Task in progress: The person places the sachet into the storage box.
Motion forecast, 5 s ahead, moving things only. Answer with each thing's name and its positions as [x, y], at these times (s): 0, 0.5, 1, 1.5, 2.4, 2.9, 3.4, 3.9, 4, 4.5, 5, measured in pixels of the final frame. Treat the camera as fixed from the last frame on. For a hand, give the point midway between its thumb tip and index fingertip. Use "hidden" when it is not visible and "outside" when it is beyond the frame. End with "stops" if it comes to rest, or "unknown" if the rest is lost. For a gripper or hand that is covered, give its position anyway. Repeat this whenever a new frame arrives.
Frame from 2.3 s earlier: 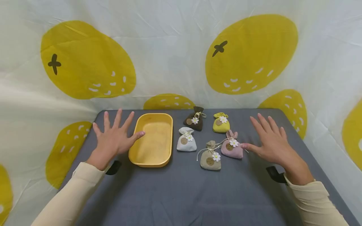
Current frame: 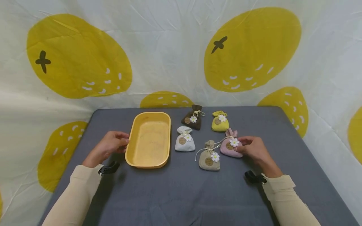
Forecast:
pink sachet: [231, 146] [233, 141] [229, 133] [218, 126] [194, 118] [180, 115] [166, 114] [154, 113] [152, 113] [147, 113] [143, 115]
right hand: [240, 145] [243, 140] [239, 132] [229, 125] [204, 117] [189, 115] [174, 114] [162, 112] [160, 112] [154, 112] [152, 113]

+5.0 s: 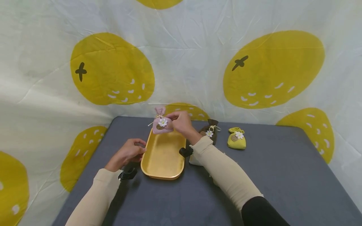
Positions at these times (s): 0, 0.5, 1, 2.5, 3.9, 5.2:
pink sachet: [162, 124] [162, 125] [161, 127] [165, 137] stops
yellow sachet: [237, 139] [237, 139] [237, 139] hidden [237, 138] [209, 120]
right hand: [170, 123] [170, 124] [169, 126] [203, 116] [244, 137] [216, 119]

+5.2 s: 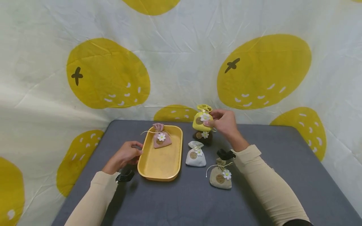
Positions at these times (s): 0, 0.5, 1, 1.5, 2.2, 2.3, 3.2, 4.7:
yellow sachet: [203, 120] [183, 118] [174, 120] [173, 124] [175, 129] [174, 130] [177, 138] [177, 138]
dark brown sachet: [204, 136] [204, 136] [204, 136] [204, 136] [204, 136] [204, 136] [207, 131] [209, 124]
right hand: [211, 119] [191, 118] [182, 122] [180, 126] [178, 130] [178, 130] [214, 131] [210, 124]

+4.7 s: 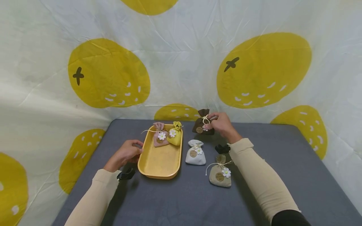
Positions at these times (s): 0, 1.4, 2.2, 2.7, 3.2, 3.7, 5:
dark brown sachet: [204, 124] [187, 125] [176, 126] [167, 128] [161, 132] [157, 135] [157, 148]
right hand: [210, 124] [192, 125] [182, 126] [173, 128] [167, 131] [162, 135] [164, 141]

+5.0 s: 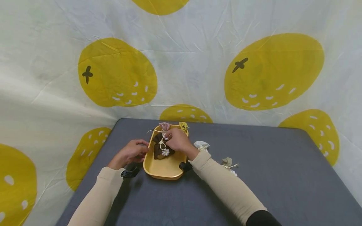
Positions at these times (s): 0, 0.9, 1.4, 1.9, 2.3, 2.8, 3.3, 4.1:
beige sachet: [228, 166] [228, 166] [229, 175] [235, 167] [244, 155] [236, 145] [221, 140] [194, 139]
right hand: [170, 141] [239, 164] [233, 176] [239, 166] [247, 156] [241, 145] [227, 141] [202, 139]

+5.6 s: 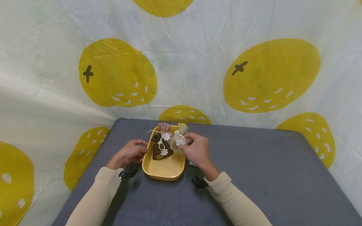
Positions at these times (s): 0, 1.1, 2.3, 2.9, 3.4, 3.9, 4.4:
beige sachet: [178, 141] [176, 155] stops
white sachet: [200, 157] [200, 157] [208, 149] [211, 140] [202, 139] [191, 142] [182, 144]
right hand: [184, 143] [205, 143] [215, 150] [219, 140] [210, 140] [199, 142] [190, 145]

